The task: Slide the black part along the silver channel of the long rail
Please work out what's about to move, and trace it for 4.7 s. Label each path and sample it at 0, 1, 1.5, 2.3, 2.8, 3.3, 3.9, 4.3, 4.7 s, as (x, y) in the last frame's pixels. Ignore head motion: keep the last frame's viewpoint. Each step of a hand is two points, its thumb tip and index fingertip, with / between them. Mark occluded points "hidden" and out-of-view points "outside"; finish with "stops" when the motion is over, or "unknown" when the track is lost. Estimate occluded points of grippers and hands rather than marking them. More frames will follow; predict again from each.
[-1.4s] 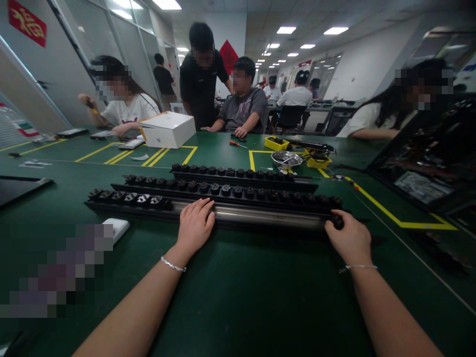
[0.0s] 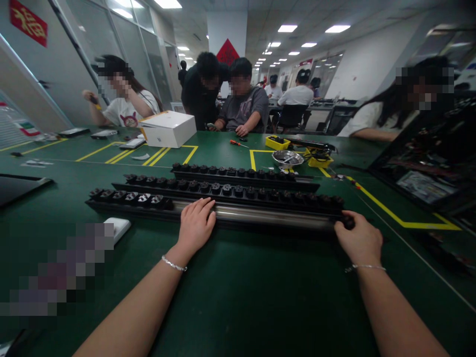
black plastic slider part: (348, 222) (356, 223) (359, 223) (364, 224) (369, 225) (374, 226) (379, 226) (388, 228) (398, 230)
right hand: (338, 221)/(342, 214) (345, 222)/(349, 215) (347, 222)/(353, 215) (353, 222)/(358, 216) (356, 223)/(361, 217) (360, 223)/(367, 218) (365, 225)/(372, 218) (372, 226)/(382, 220) (379, 227)/(388, 223)

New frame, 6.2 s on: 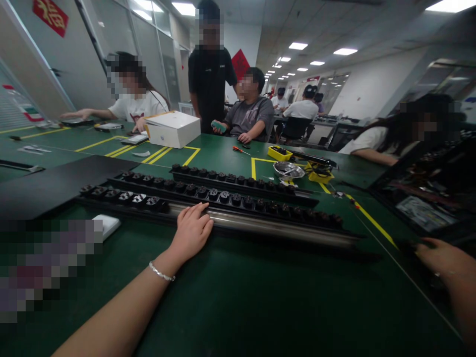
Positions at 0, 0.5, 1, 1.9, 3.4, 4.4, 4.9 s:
black slider part with shiny top: (153, 202) (153, 202) (151, 200) (176, 203) (183, 206) (194, 206) (198, 208)
left hand: (211, 220)/(211, 225) (187, 209)/(179, 194) (178, 209)/(167, 196) (184, 208)/(179, 197) (187, 209)/(181, 198) (190, 211)/(189, 200) (195, 213)/(196, 201)
right hand: (417, 241)/(417, 241) (281, 232)/(279, 219) (273, 241)/(278, 236) (273, 240)/(278, 239) (270, 237)/(275, 235) stops

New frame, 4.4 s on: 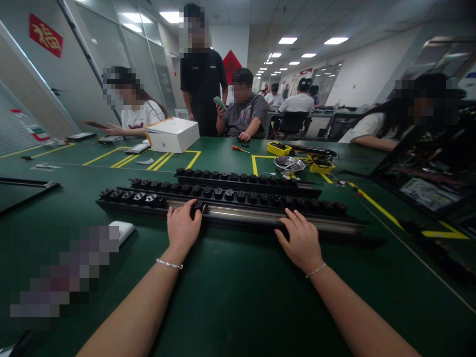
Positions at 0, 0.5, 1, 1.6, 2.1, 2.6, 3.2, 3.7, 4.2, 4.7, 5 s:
black slider part with shiny top: (200, 206) (204, 208) (209, 209) (214, 208) (220, 209) (222, 209) (228, 210) (229, 210) stops
left hand: (197, 211)/(195, 201) (202, 212)/(201, 201) (207, 215)/(206, 202) (213, 218)/(210, 203) (218, 223)/(216, 203) (220, 225)/(218, 203) (227, 231)/(225, 208) (226, 231)/(226, 208) (227, 233)/(229, 209) stops

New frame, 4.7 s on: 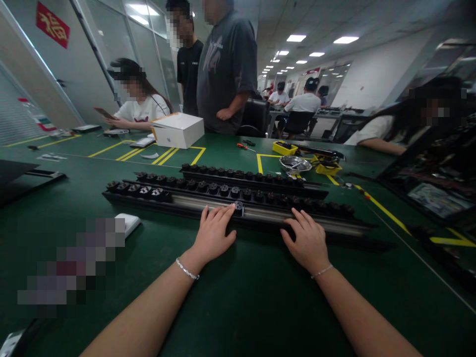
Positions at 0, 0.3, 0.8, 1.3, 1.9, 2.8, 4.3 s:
black slider part with shiny top: (239, 207) (240, 208) (250, 209) (250, 210) (255, 211) (265, 212) (287, 217)
right hand: (283, 229)/(285, 223) (283, 229)/(285, 223) (252, 218)/(257, 207) (246, 210)/(250, 204) (252, 211)/(255, 204) (262, 213)/(264, 205) (282, 217)/(285, 211)

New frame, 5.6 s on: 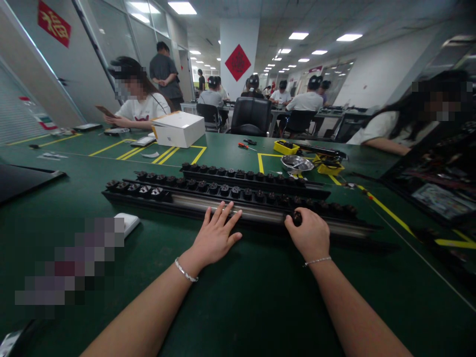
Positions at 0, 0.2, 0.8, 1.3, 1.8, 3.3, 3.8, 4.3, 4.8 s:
black slider part with shiny top: (297, 217) (299, 217) (299, 217) (302, 218) (305, 217) (312, 216) (314, 215) stops
left hand: (238, 233)/(241, 212) (238, 231)/(242, 212) (236, 228)/(242, 213) (235, 229)/(241, 212) (230, 224)/(232, 206) stops
right hand: (290, 217)/(293, 214) (291, 217)/(295, 212) (295, 218)/(299, 209) (296, 217)/(301, 211) (299, 217)/(304, 212) (310, 217)/(312, 210) (311, 218)/(314, 208) stops

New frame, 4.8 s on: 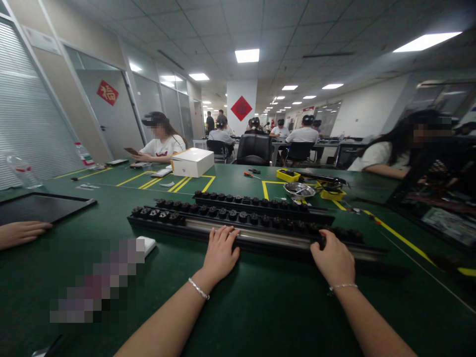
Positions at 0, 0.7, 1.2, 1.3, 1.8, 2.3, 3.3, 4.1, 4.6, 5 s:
black slider part with shiny top: (321, 240) (322, 240) (322, 240) (322, 239) (322, 239) (322, 239) (326, 241) (331, 243) (335, 242) (336, 244)
right hand: (318, 243)/(320, 232) (319, 242)/(321, 233) (319, 242)/(322, 232) (318, 242)/(321, 232) (319, 242)/(322, 232) (319, 242)/(322, 232) (323, 244)/(326, 233) (327, 244)/(331, 234) (331, 244)/(335, 233) (331, 245)/(336, 234)

